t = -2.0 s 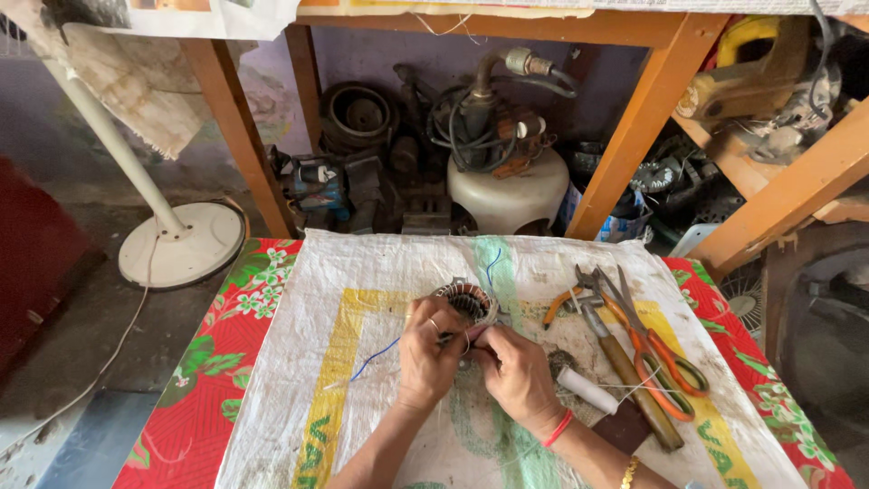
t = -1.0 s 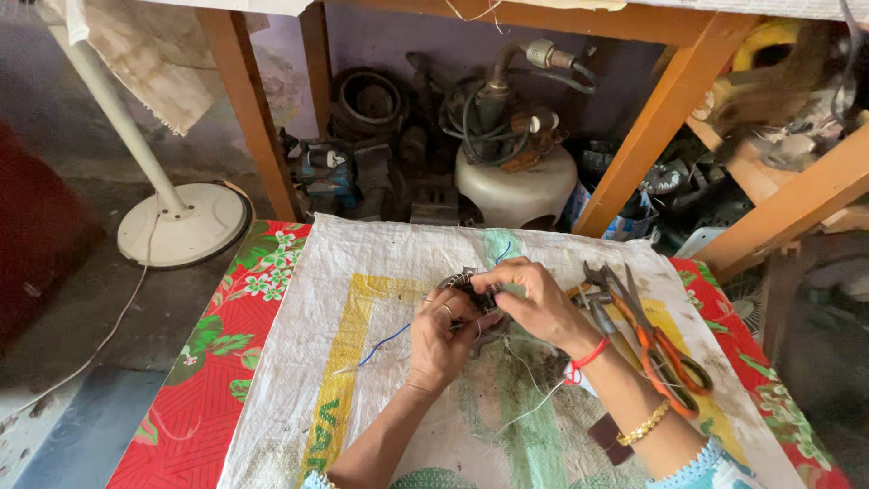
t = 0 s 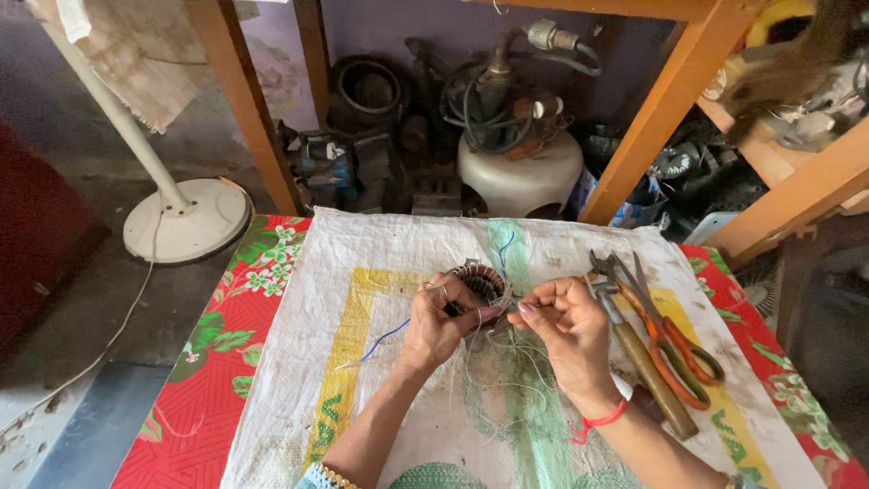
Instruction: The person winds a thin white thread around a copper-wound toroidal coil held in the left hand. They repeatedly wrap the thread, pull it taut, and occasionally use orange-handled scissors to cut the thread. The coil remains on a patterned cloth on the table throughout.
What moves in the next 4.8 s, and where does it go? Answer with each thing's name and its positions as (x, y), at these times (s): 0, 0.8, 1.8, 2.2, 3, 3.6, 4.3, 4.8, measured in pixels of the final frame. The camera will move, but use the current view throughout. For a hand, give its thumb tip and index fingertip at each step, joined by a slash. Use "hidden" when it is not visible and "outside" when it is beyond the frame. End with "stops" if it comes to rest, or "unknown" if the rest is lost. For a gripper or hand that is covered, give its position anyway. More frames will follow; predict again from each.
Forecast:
thin white thread: (508, 340) (491, 342) (605, 288) (516, 343) (484, 345) (494, 340) (576, 315) (657, 310)
right hand: (529, 310)/(536, 301) (511, 321)/(519, 321) (663, 236)/(671, 243) (523, 318)/(530, 317) (502, 334)/(514, 333) (499, 353)/(494, 323) (591, 308)/(573, 303) (697, 250)/(702, 246)

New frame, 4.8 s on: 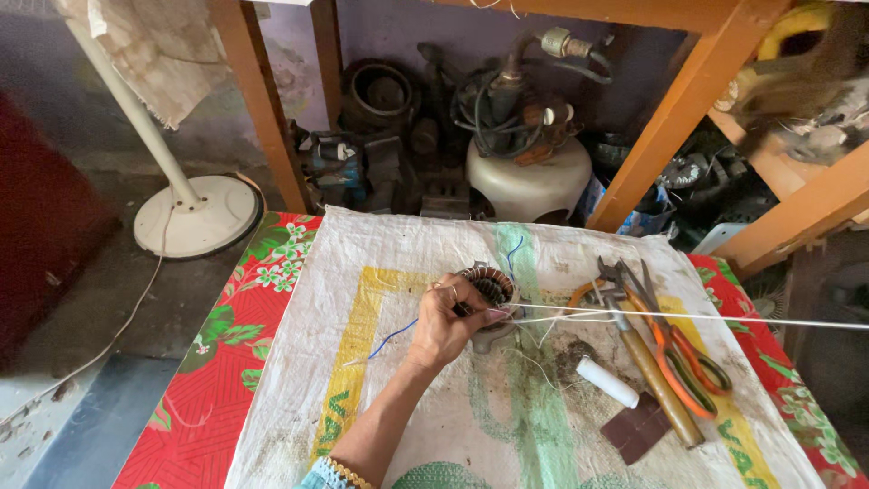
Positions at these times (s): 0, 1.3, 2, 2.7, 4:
thin white thread: (665, 315) (552, 361) (563, 314) (533, 311) (518, 334)
right hand: (707, 255)/(712, 251) (558, 346)/(569, 343) (602, 329)/(607, 324) (556, 307)/(557, 285) (534, 294)/(530, 280)

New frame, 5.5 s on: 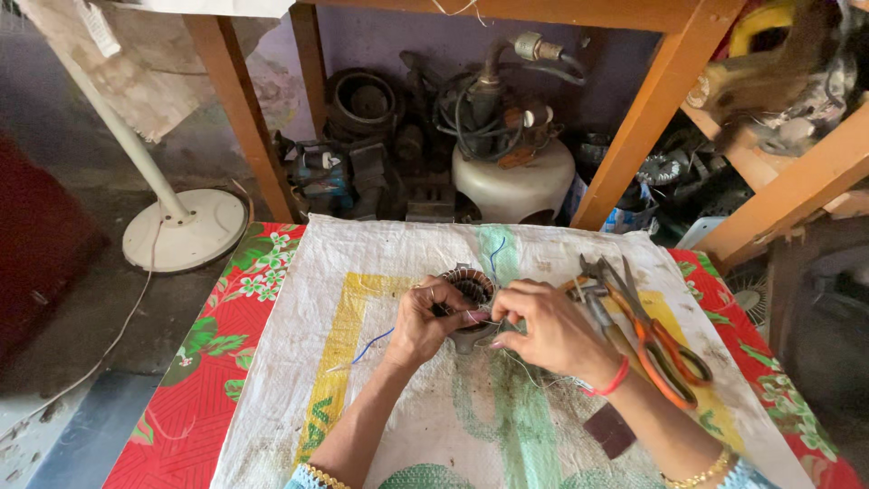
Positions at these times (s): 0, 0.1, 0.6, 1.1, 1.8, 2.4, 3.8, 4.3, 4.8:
thin white thread: (502, 340) (498, 334) (478, 323) (497, 327) (469, 374) (502, 353) (519, 352) (498, 331) (491, 322)
right hand: (498, 342)/(510, 319) (488, 337)/(500, 318) (482, 326)/(491, 318) (498, 322)/(511, 319) (446, 485)/(456, 465) (506, 354)/(502, 327) (525, 336)/(533, 311) (499, 336)/(508, 349) (500, 304)/(484, 309)

